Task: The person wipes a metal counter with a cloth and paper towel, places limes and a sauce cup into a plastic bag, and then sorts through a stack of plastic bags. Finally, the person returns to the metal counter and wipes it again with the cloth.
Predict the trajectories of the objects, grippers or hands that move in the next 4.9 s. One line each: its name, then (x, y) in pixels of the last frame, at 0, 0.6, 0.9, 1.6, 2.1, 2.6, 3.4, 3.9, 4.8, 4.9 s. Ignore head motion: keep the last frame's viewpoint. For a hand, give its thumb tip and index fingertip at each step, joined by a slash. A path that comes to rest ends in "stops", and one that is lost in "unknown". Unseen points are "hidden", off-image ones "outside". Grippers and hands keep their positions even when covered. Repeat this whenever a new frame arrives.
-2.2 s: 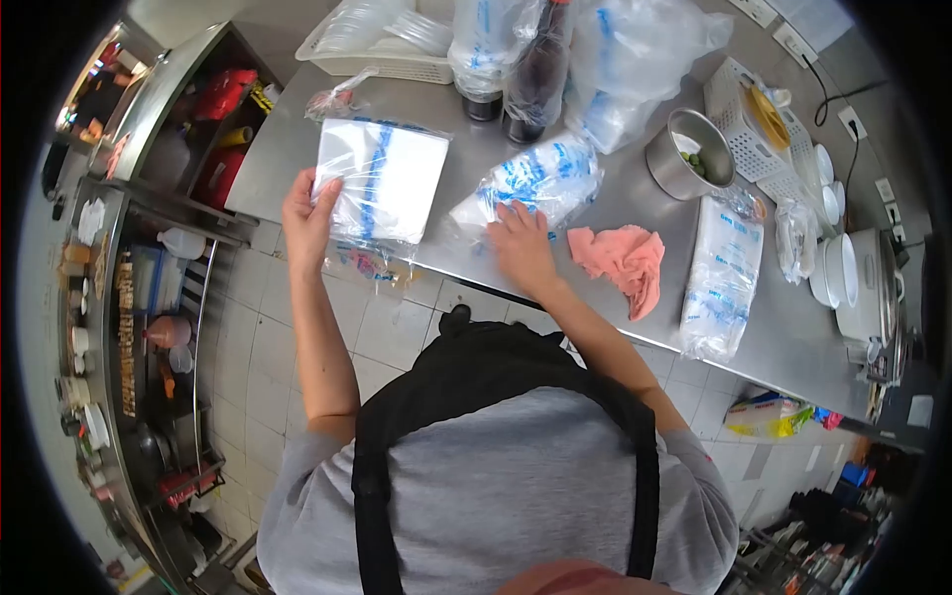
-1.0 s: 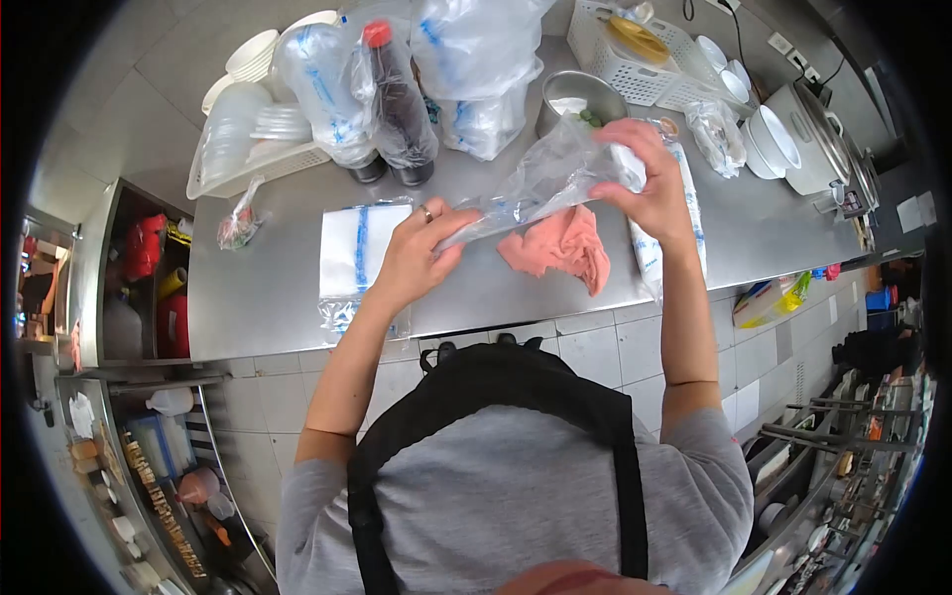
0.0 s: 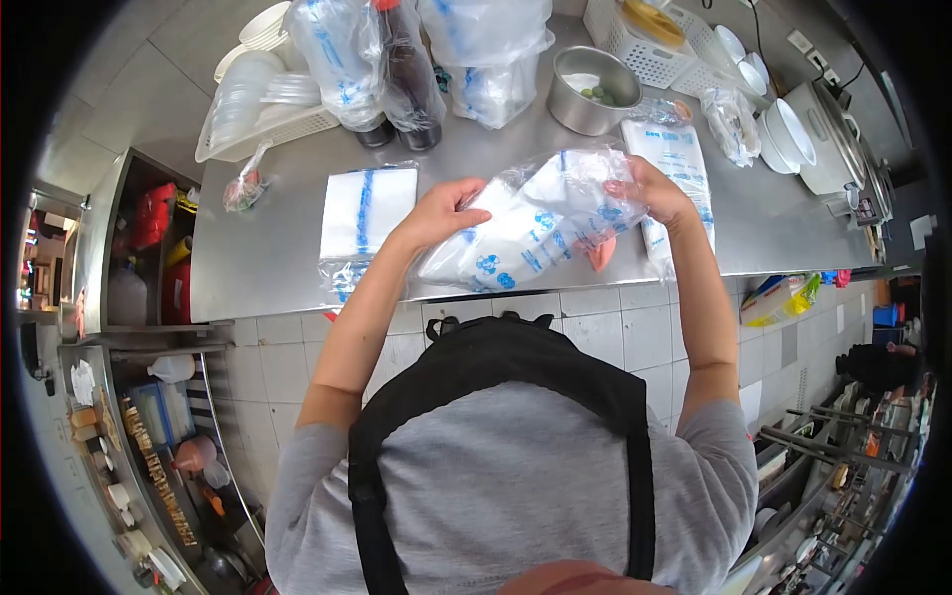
square pack of white bags with blue stripe: (366, 220) (366, 220) (373, 220) (320, 229) (368, 211) stops
clear blue-printed pack of plastic bags: (524, 228) (481, 186) (481, 186) (426, 188) (466, 167) stops
single flat plastic bag with blue stripe: (573, 178) (675, 136) (603, 161) (603, 161) (607, 159) (601, 166) stops
large translucent bag of takeaway containers: (488, 48) (488, 48) (488, 48) (488, 48) (488, 48) (501, 20) (548, 42) (558, 37) stops
left hand: (490, 218)/(495, 195) (434, 176)/(425, 147) (371, 214)/(324, 196) (287, 220)/(284, 205) (532, 203)/(548, 162) (476, 31)/(439, 41) (506, 60)/(495, 54) (489, 48)/(488, 49) outside outside
right hand: (608, 181)/(595, 163) (683, 165)/(681, 132) (529, 240)/(529, 196) (433, 274)/(417, 246) (558, 223)/(558, 208) (605, 174)/(606, 166) (573, 64)/(560, 67) (587, 69)/(583, 66) (609, 73)/(607, 65) (610, 71)/(606, 67)

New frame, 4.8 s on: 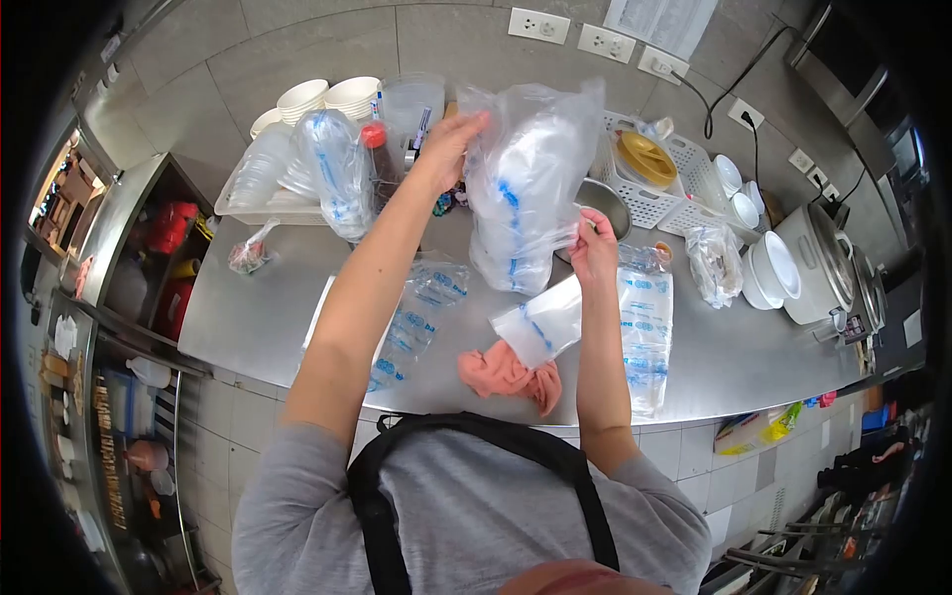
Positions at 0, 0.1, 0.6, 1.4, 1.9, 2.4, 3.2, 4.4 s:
single flat plastic bag with blue stripe: (549, 320) (549, 320) (549, 320) (549, 320) (549, 320) (549, 320) (577, 319) (555, 321)
large translucent bag of takeaway containers: (527, 190) (525, 190) (529, 195) (523, 198) (518, 196) (511, 194) stops
left hand: (482, 119)/(479, 119) (470, 117)/(463, 127) (506, 261)/(463, 209) (482, 235)/(442, 199) (489, 196)/(453, 154) (489, 267)/(479, 237) (524, 342)/(527, 332) (430, 385)/(423, 392)
right hand: (581, 222)/(580, 214) (583, 220)/(579, 215) (547, 254)/(545, 253) (591, 234)/(603, 233) (568, 158)/(608, 95) (517, 282)/(535, 254) (551, 329)/(558, 331) (556, 327)/(560, 306)

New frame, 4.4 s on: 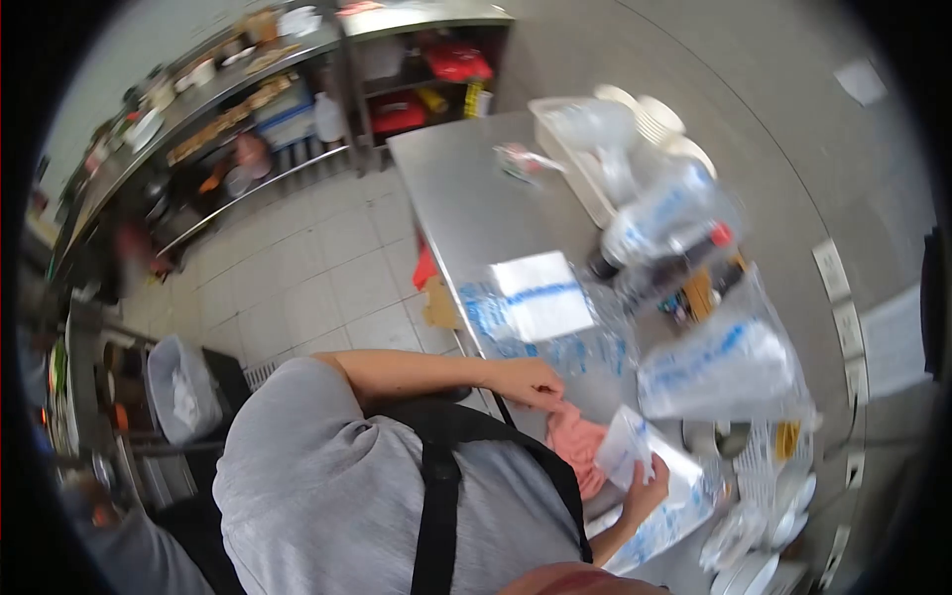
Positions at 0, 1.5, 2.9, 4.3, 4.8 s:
left hand: (556, 407)/(541, 404) (278, 91)/(278, 86) (428, 1)/(430, 5) (420, 5)/(420, 9) (419, 1)/(424, 2)
right hand: (639, 463)/(656, 454) (367, 32)/(367, 31) (417, 1)/outside outside outside

